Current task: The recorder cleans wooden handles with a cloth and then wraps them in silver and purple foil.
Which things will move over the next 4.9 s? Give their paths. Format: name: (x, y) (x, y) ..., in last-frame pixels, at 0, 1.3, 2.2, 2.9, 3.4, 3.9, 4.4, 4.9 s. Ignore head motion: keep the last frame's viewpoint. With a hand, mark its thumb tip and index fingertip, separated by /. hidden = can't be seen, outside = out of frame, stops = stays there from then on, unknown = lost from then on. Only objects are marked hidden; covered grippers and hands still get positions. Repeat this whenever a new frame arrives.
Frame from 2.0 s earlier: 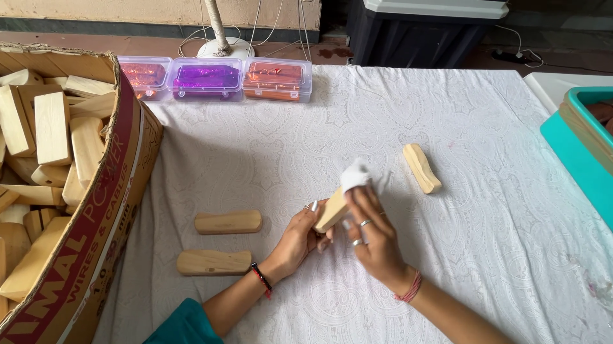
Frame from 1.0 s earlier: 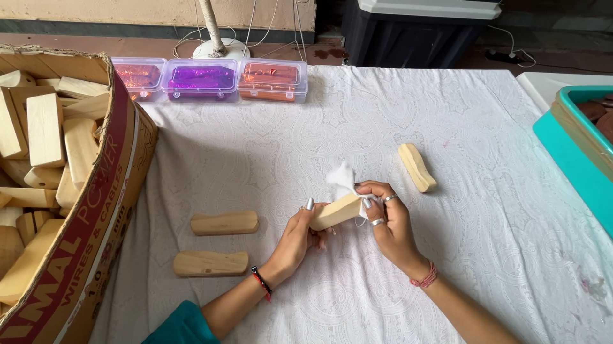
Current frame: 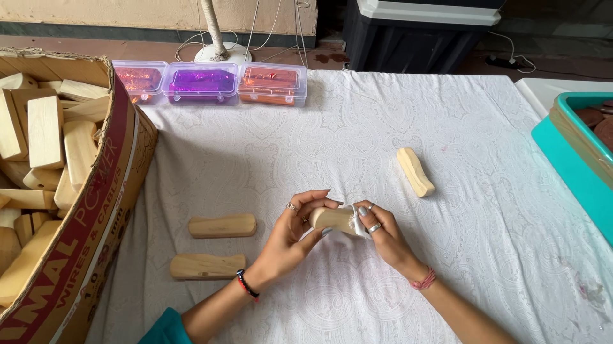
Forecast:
white cloth: (359, 222) (339, 235) (337, 215) (328, 197) (335, 166) (337, 179) (338, 175) (320, 198)
wooden handle: (334, 220) (407, 180) stops
wooden handle: (221, 226) (322, 240) (321, 223) (313, 207) (319, 194) (317, 196) (322, 201) (337, 189)
left hand: (326, 234)/(327, 194) (332, 254)/(322, 226) (324, 239)/(314, 205) (308, 223)/(314, 201) (313, 207)/(302, 180) (314, 209)/(308, 179) (324, 212)/(327, 195) (327, 217)/(313, 181)
right hand: (363, 210)/(348, 217) (351, 224)/(345, 215) (349, 222)/(338, 211) (344, 209)/(328, 191) (346, 194)/(332, 180) (352, 203)/(340, 185) (348, 199)/(334, 186) (335, 225)/(315, 212)

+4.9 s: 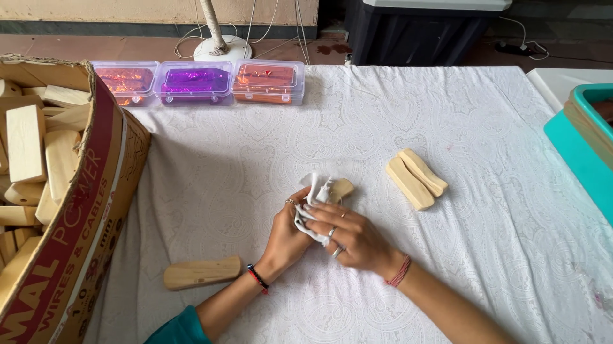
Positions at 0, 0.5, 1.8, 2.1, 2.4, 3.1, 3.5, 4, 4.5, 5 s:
white cloth: (314, 205) (335, 180) (327, 190) (331, 186) (338, 187) (337, 189) (335, 200) (318, 202) (312, 211) (332, 191)
wooden handle: (331, 196) (318, 203) (315, 210) (315, 211) (314, 208) (298, 214) (322, 227) (307, 201) (307, 213) (316, 221)
left hand: (322, 224)/(308, 187) (313, 207)/(315, 192) (317, 228)/(302, 183) (315, 227)/(303, 186) (314, 223)/(310, 194) (299, 205)/(302, 188) (335, 247)/(322, 216) (283, 198)/(315, 196) (282, 199)/(313, 200) (322, 222)/(323, 199)
right hand: (330, 233)/(308, 220) (342, 209)/(335, 194) (339, 222)/(312, 204) (325, 223)/(311, 199) (345, 199)/(340, 182) (353, 200)/(352, 183) (335, 211)/(332, 199) (296, 262)/(287, 233) (309, 244)/(295, 220) (336, 209)/(331, 190)

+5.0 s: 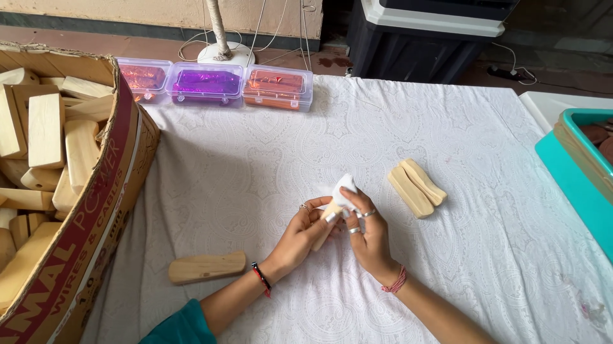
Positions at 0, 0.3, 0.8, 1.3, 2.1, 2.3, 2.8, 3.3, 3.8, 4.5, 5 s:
white cloth: (344, 193) (328, 202) (344, 199) (307, 226) (378, 195) (398, 188) (320, 208) (328, 196) (329, 191) (334, 190) (338, 188)
wooden handle: (329, 221) (321, 224) (341, 225) (322, 201) (389, 185) stops
wooden handle: (207, 267) (207, 267) (207, 267) (207, 267) (227, 263) (249, 250) (336, 210) (323, 219) (325, 217) (325, 216) (331, 216)
left hand: (332, 223)/(333, 201) (304, 199)/(326, 211) (341, 227)/(339, 224) (304, 198)/(320, 194) (240, 281)/(234, 249) (252, 250)/(247, 241) (319, 231)/(306, 187) (324, 233)/(319, 217) (321, 232)/(318, 211) (317, 228)/(312, 211) (317, 231)/(309, 194)
right hand: (347, 210)/(342, 193) (334, 228)/(314, 209) (356, 204)/(343, 188) (325, 236)/(313, 212) (397, 193)/(391, 170) (412, 177)/(412, 162) (323, 240)/(316, 225) (331, 227)/(325, 214) (346, 214)/(335, 202) (348, 217)/(338, 205) (354, 214)/(341, 197)

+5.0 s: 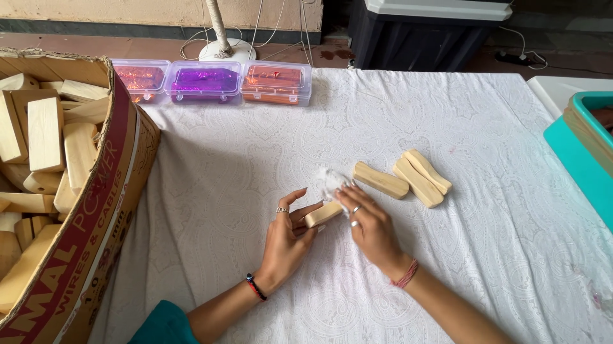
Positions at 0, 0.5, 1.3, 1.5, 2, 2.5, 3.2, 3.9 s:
white cloth: (333, 183) (335, 183) (325, 197) (345, 182) (324, 193) (328, 187) (327, 191) (407, 207)
left hand: (313, 227)/(304, 190) (314, 220)/(312, 203) (311, 235)/(305, 204) (320, 233)/(315, 203) (315, 227)/(303, 193) (319, 230)/(316, 203) (316, 227)/(318, 213) (317, 230)/(321, 211)
right hand: (351, 209)/(337, 193) (357, 203)/(345, 185) (331, 234)/(316, 228) (350, 210)/(340, 196) (342, 210)/(336, 201) (347, 210)/(336, 194) (330, 221)/(317, 202) (416, 165)/(406, 185)

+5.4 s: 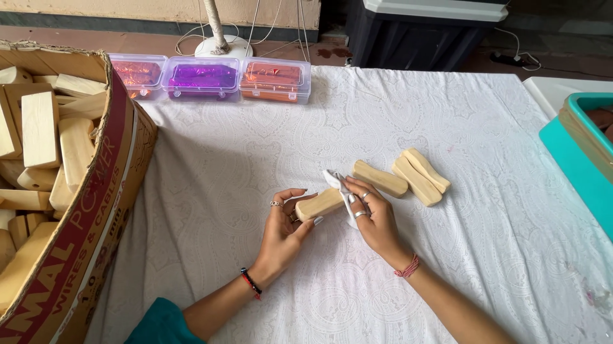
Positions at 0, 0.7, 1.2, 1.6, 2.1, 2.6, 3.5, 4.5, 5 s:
white cloth: (344, 194) (327, 221) (338, 220) (354, 230) (399, 192) (280, 226) (330, 207) (333, 219) (290, 247)
wooden handle: (417, 181) (417, 181) (417, 181) (417, 181) (410, 184) (275, 222) (268, 256) (260, 243) (260, 243)
wooden handle: (380, 179) (380, 179) (380, 179) (380, 179) (374, 183) (263, 205) (213, 220) stops
wooden handle: (320, 204) (304, 200) (327, 237) (333, 234) (301, 209) (242, 203) (196, 210) stops
wooden handle: (427, 169) (427, 169) (427, 169) (427, 169) (418, 173) (289, 202) (286, 212) (289, 226) (265, 212)
left hand: (313, 221)/(303, 193) (296, 204)/(305, 190) (319, 221)/(332, 224) (337, 253)/(328, 214) (312, 219)/(293, 188) (249, 214)/(236, 187) (303, 263)/(256, 204) (284, 242)/(272, 200) (256, 218)/(243, 189)
right hand: (353, 199)/(345, 184) (326, 226)/(321, 214) (346, 205)/(331, 205) (352, 204)/(355, 216) (383, 202)/(410, 175) (270, 236)/(295, 205) (322, 213)/(320, 208) (303, 230)/(304, 205) (279, 253)/(260, 215)

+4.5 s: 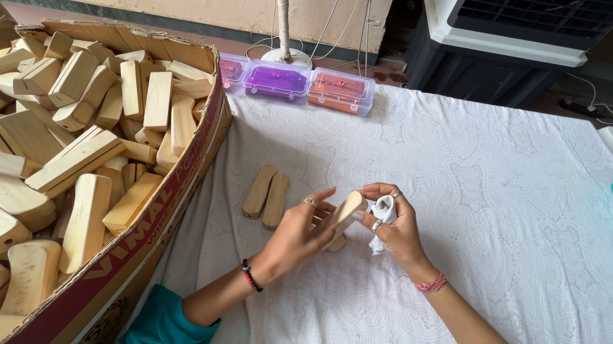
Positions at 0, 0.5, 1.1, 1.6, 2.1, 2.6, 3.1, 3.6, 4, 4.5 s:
white cloth: (382, 218) (337, 236) (327, 236) (343, 264) (16, 280) outside stops
wooden handle: (341, 215) (322, 198) (315, 207) (314, 215) stops
silver and purple foil sheet: hidden hidden hidden hidden hidden hidden outside outside outside (304, 251)
left hand: (337, 227)/(330, 188) (312, 203)/(303, 176) (298, 201)/(300, 182) (327, 265)/(330, 236) outside outside outside outside unknown
right hand: (354, 221)/(358, 199) (328, 238)/(319, 200) (323, 233)/(324, 207) (328, 277)/(352, 256) (288, 320)/(289, 310) (292, 304)/(290, 285) (295, 295)/(293, 277) (297, 299)/(294, 275) (296, 299)/(293, 271) (371, 261)/(353, 228)

